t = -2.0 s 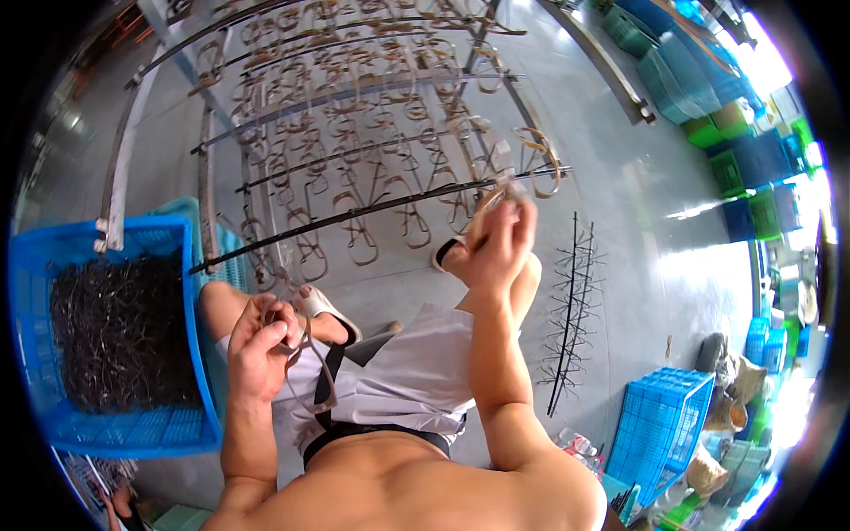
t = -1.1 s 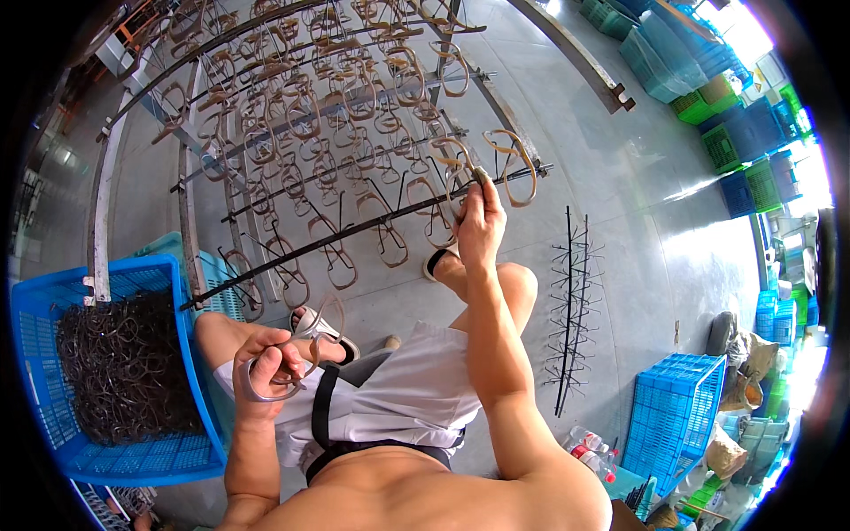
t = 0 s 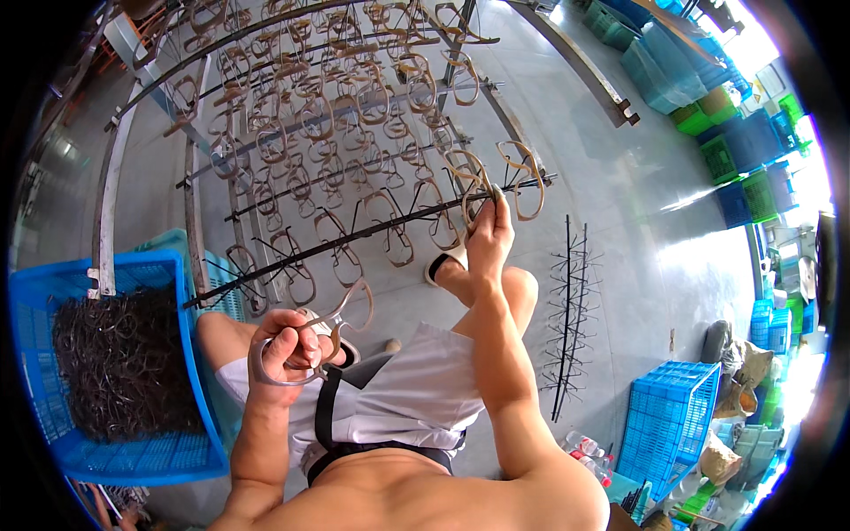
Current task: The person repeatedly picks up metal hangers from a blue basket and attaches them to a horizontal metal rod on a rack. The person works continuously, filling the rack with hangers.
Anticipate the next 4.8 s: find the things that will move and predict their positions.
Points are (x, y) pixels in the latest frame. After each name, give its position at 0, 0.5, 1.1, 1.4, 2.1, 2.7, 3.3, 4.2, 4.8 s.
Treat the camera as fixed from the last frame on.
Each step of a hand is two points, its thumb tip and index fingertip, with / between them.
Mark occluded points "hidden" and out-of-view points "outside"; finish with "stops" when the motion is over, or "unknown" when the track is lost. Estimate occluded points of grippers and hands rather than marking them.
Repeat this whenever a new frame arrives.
translucent brown eyeglass frame: (319, 332) (326, 334) (336, 334) (345, 335) (341, 336) (436, 201) (419, 204) (415, 198) (416, 197)
translucent brown eyeglass frame: (288, 356) (297, 357) (306, 357) (313, 356) (302, 354) (320, 355) (332, 338) stops
left hand: (285, 335)/(297, 319) (296, 337)/(309, 323) (309, 338)/(321, 324) (318, 336)/(330, 322) (292, 320)/(310, 320) (327, 330)/(329, 321) (311, 358)/(318, 324) stops
right hand: (487, 201)/(483, 190) (482, 206)/(483, 195) (481, 203)/(482, 189) (476, 203)/(476, 188) (447, 250)/(471, 217) (456, 207)/(449, 197) (438, 216)/(432, 202) (446, 214)/(438, 209) (443, 215)/(438, 201)

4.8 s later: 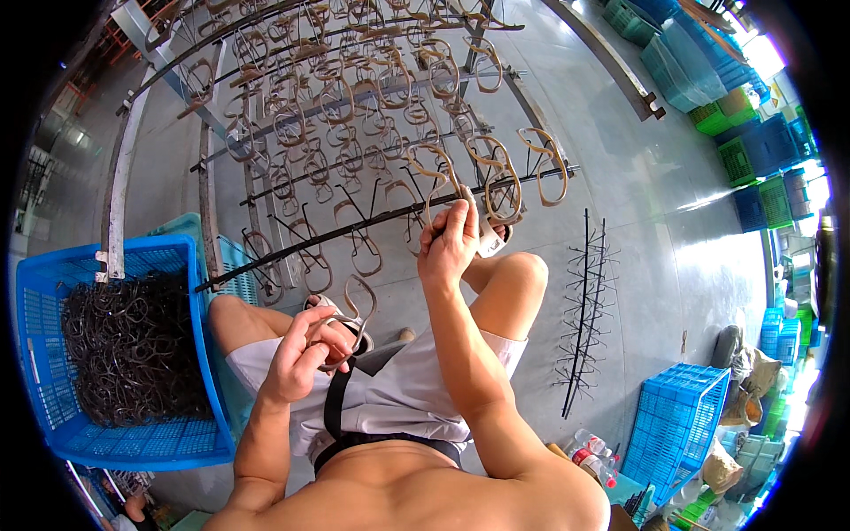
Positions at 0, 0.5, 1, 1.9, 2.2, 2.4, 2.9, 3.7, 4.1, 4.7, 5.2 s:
translucent brown eyeglass frame: (348, 321) (352, 321) (359, 321) (364, 328) (350, 334) (339, 315) (403, 205) (356, 211) (368, 207) stops
left hand: (322, 347)/(333, 309) (326, 349)/(336, 310) (330, 349)/(341, 311) (338, 342)/(352, 317) (313, 329)/(328, 321) (290, 319)/(302, 320) (173, 305)/(165, 303) (180, 349)/(170, 342) (194, 342)/(191, 339) (207, 328)/(203, 320) (379, 225)/(366, 206)
right hand: (463, 204)/(458, 190) (464, 202)/(457, 193) (459, 204)/(453, 190) (448, 210)/(440, 199) (460, 206)/(452, 203) (423, 278)/(432, 251) (416, 234)/(423, 218) (377, 225)/(379, 208) (393, 216)/(393, 202) (391, 221)/(395, 202) (386, 222)/(387, 204)

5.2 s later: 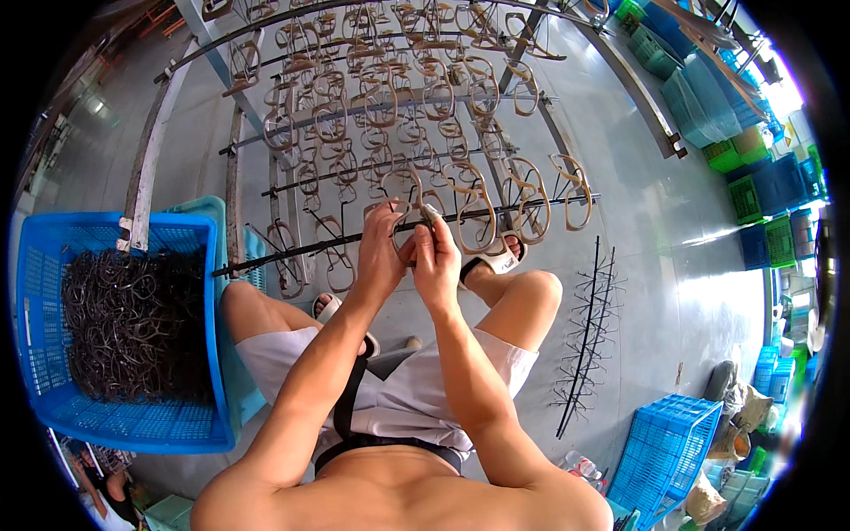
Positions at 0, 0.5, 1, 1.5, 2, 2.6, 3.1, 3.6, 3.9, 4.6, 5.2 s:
translucent brown eyeglass frame: (404, 210) (404, 216) (399, 218) (403, 218) (408, 227) stops
translucent brown eyeglass frame: hidden hidden hidden hidden hidden (194, 306) (360, 226) (356, 229) (358, 231) (340, 233) (337, 237)
translucent brown eyeglass frame: hidden hidden hidden hidden hidden hidden hidden (167, 305) (225, 311) (247, 304) (277, 313)
left hand: (409, 232)/(399, 212) (412, 228)/(405, 214) (415, 236)/(410, 216) (397, 262)/(391, 233) (209, 327)/(199, 324) (196, 321)/(193, 302) (197, 308)/(183, 304) (159, 314)/(156, 302) (207, 332)/(214, 322) (225, 320)/(236, 316) (257, 324)/(266, 318)
right hand: (418, 230)/(420, 212) (417, 232)/(416, 218) (412, 233)/(416, 215) (419, 229)/(424, 211) (419, 242)/(433, 227) (244, 310)/(242, 320) (380, 256)/(374, 251) (372, 239)/(364, 248) (371, 242)/(367, 233) (358, 244)/(347, 246) (345, 247)/(347, 234)

